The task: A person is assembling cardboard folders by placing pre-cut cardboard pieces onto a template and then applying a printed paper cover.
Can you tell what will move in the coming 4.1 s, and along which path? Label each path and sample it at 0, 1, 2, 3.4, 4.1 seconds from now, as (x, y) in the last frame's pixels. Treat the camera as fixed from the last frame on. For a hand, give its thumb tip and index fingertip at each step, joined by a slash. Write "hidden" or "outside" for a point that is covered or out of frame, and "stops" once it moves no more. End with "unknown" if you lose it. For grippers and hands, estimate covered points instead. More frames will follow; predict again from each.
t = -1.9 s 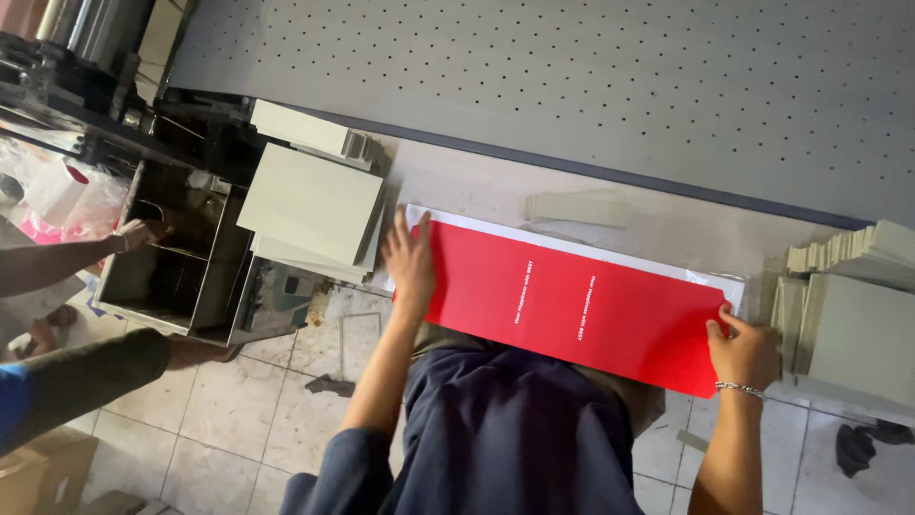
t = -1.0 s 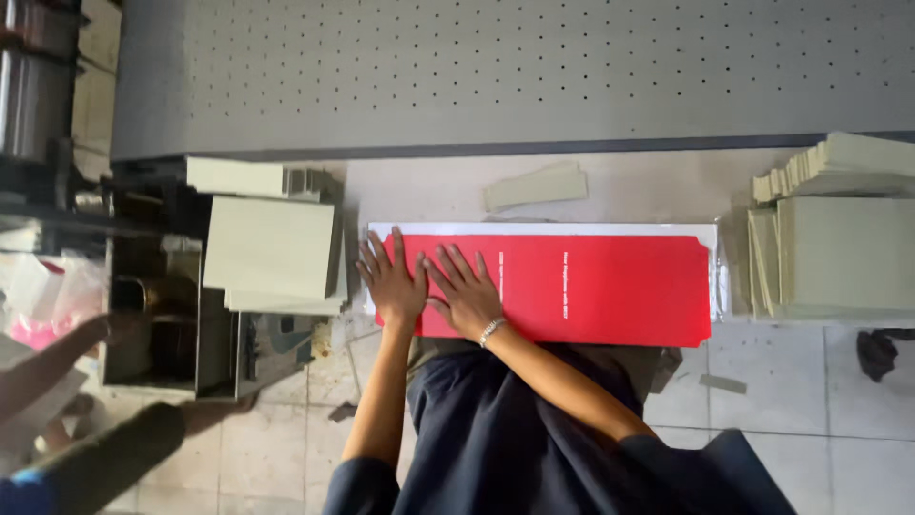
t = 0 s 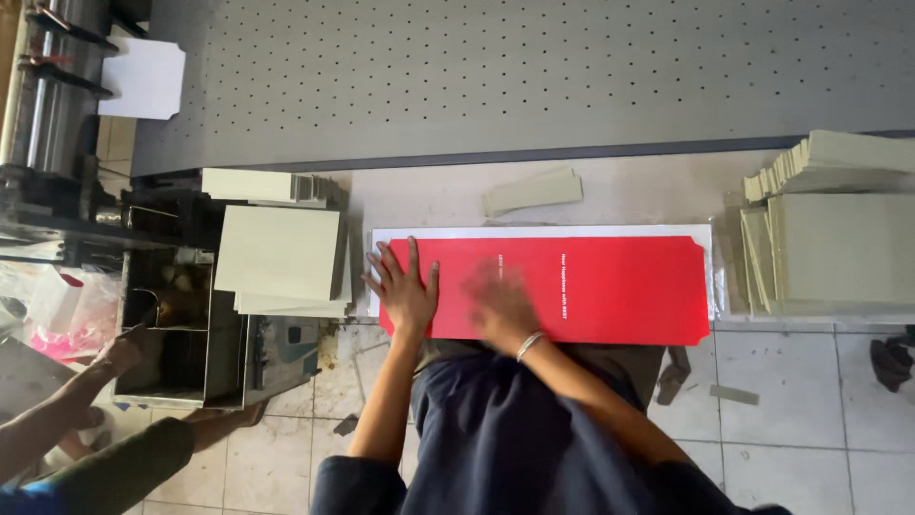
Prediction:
red printed paper cover with white back: (543, 290) (541, 209) (775, 30) stops
large grey cardboard panel: (849, 248) (849, 248) (849, 248) (630, 297) (631, 291)
left hand: (438, 265)/(412, 239) (363, 231)/(360, 223) (461, 302)/(447, 267) (421, 289)/(416, 262) (303, 307)/(304, 272)
right hand: (460, 312)/(465, 288) (736, 235)/(750, 220) (717, 298)/(735, 280) (615, 335)/(593, 318) (598, 341)/(592, 312)

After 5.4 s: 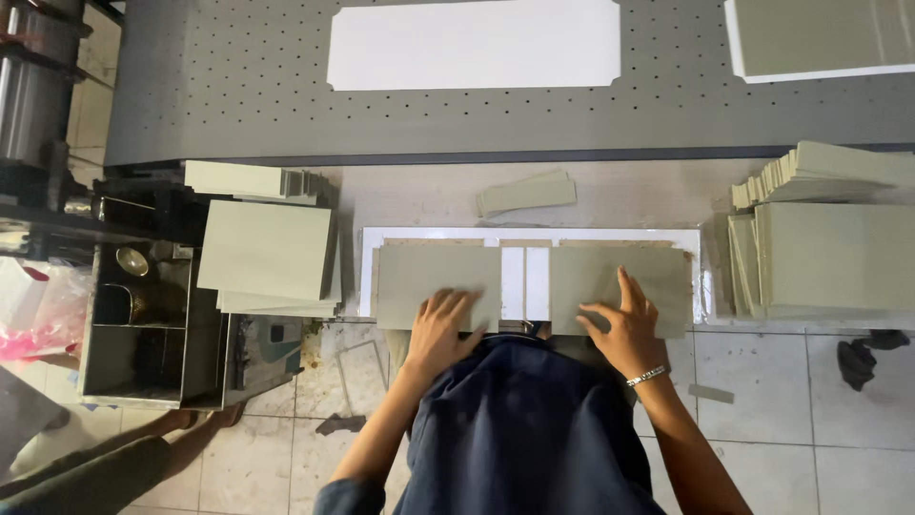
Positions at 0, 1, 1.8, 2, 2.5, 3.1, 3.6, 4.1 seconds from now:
narrow cardboard spine strip: hidden (527, 195) (503, 283) (504, 285) (511, 291) stops
narrow cardboard spine strip: hidden (552, 198) (540, 288) stops
left hand: (485, 331)/(481, 293) (498, 216)/(502, 191) (502, 326)/(477, 309) (500, 322)/(491, 276) (515, 327)/(509, 296) (511, 311)/(520, 269) (514, 309)/(515, 267) (516, 305)/(517, 263)
right hand: (581, 319)/(584, 311) (564, 217)/(566, 189) (532, 318)/(546, 289) (526, 314)/(542, 286) (527, 315)/(540, 284) (536, 297)/(535, 259) (537, 301)/(533, 260) (526, 295)/(531, 258)

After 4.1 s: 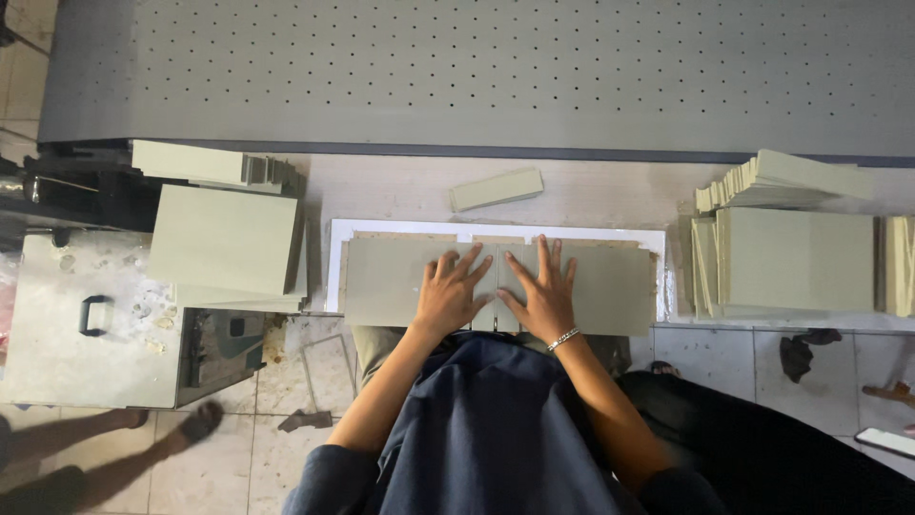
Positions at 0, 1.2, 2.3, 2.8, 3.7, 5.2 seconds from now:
large grey cardboard panel: (407, 285) (399, 286) (400, 283) (397, 284) (383, 279) (402, 292)
red printed paper cover with white back: hidden outside outside outside outside (557, 96)
left hand: (489, 301)/(490, 260) (427, 271)/(410, 245) (418, 251)/(380, 212) (419, 250)/(380, 211) (417, 253)/(375, 214) (351, 210)/(297, 167)
right hand: (499, 291)/(505, 254) (560, 280)/(595, 245) (482, 282)/(485, 256) (483, 276)/(482, 243) (293, 122)/(255, 70) outside

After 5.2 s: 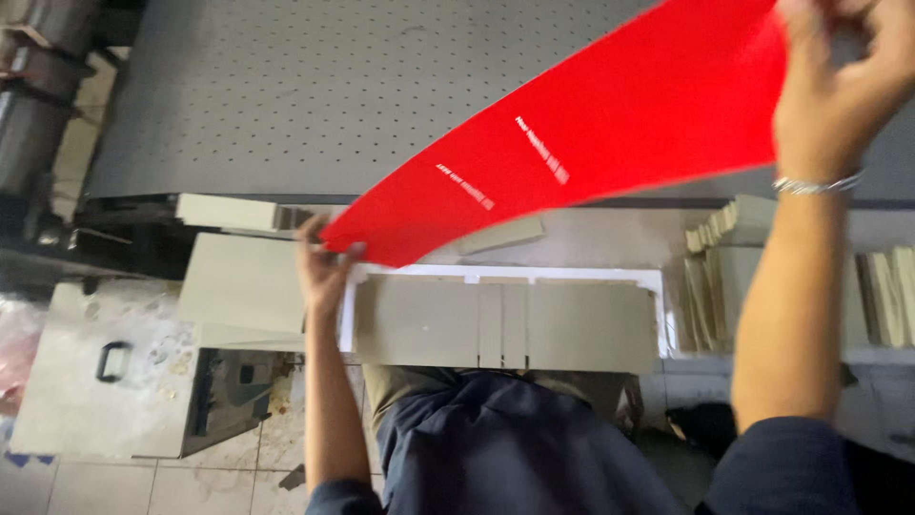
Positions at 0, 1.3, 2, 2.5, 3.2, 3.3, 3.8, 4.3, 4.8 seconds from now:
red printed paper cover with white back: (550, 147) (504, 319) (501, 322) (495, 327) (489, 326) (492, 327) (492, 318) stops
left hand: (371, 249)/(325, 211) (339, 305)/(349, 284) (346, 311)/(357, 285) (347, 315)/(357, 279) (351, 314)/(363, 282) (356, 309)/(363, 280) (390, 293)/(359, 271) (546, 332)/(539, 294) (410, 294)/(391, 265)
right hand: outside (642, 321)/(642, 300) (643, 320)/(645, 302) (648, 319)/(646, 301) (648, 318)/(648, 298) (646, 316)/(646, 300) (411, 339)/(409, 303) (581, 297)/(613, 266) (430, 325)/(445, 300)

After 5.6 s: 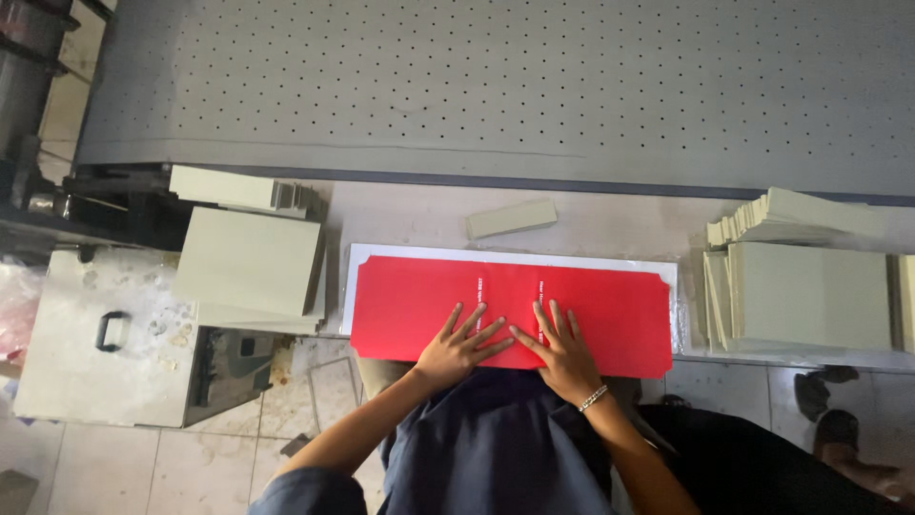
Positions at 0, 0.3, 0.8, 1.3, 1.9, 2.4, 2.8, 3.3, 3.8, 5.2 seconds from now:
large grey cardboard panel: hidden hidden (578, 69) (775, 111) stops
large grey cardboard panel: hidden hidden (356, 77) (865, 87) stops
narrow cardboard spine strip: hidden hidden (462, 91) (634, 81) stops
narrow cardboard spine strip: hidden hidden (490, 91) (656, 84) stops
red printed paper cover with white back: (510, 315) (508, 281) (465, 69) (728, 107) stops
large grey cardboard panel: (814, 295) (814, 295) (814, 295) (814, 295) (820, 316) (610, 331) (605, 328) stops
large grey cardboard panel: (247, 262) (247, 262) (247, 262) (247, 262) (247, 262) (251, 266) (251, 267) (253, 266) (256, 273) (422, 307)
left hand: (488, 349)/(511, 341) (364, 288)/(373, 281) (304, 74)/(252, 56) (407, 296)/(402, 275) (306, 289)/(298, 269) (291, 327)/(280, 273) (272, 322)/(276, 275) (276, 325)/(280, 277) (285, 327)/(286, 276) (470, 332)/(469, 299)
right hand: (540, 358)/(511, 330) (641, 317)/(629, 301) (674, 73)/(707, 58) (710, 246)/(723, 244) (764, 336)/(771, 296) (549, 365)/(545, 334) (531, 354)/(536, 328) (532, 356)/(536, 328) (535, 334)/(547, 299) (519, 241)/(509, 208)

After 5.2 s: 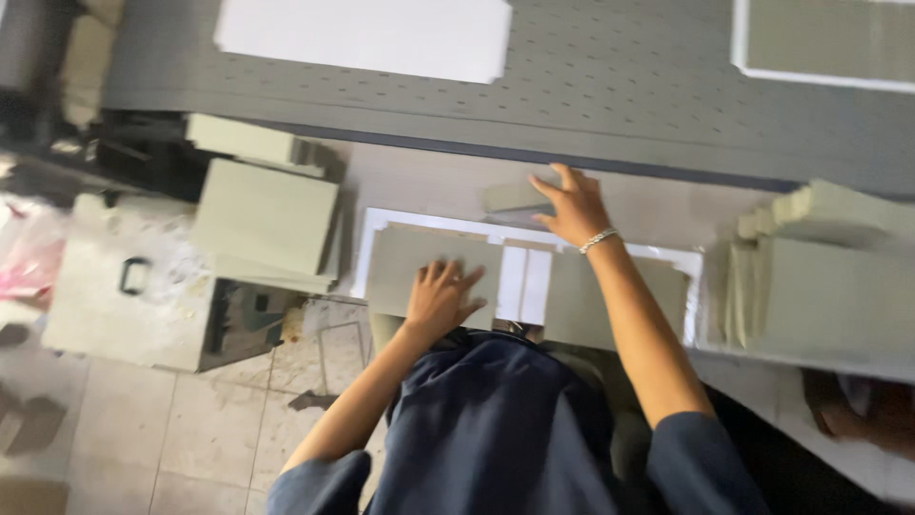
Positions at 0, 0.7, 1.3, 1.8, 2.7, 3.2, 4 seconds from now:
narrow cardboard spine strip: hidden (540, 202) (510, 289) (513, 293) (511, 290) stops
narrow cardboard spine strip: (518, 196) (594, 230) (538, 299) (536, 297) (537, 293) stops
left hand: (481, 306)/(483, 273) (508, 215)/(517, 192) (523, 325)/(515, 285) (519, 312)/(520, 285) (510, 287)/(518, 269) (515, 289)/(512, 265) (471, 212)/(459, 178)
right hand: (539, 219)/(532, 183) (580, 256)/(606, 230) (526, 327)/(544, 299) (528, 313)/(543, 289) (532, 281)/(543, 252) (572, 189)/(601, 162) (523, 127)/(569, 81)

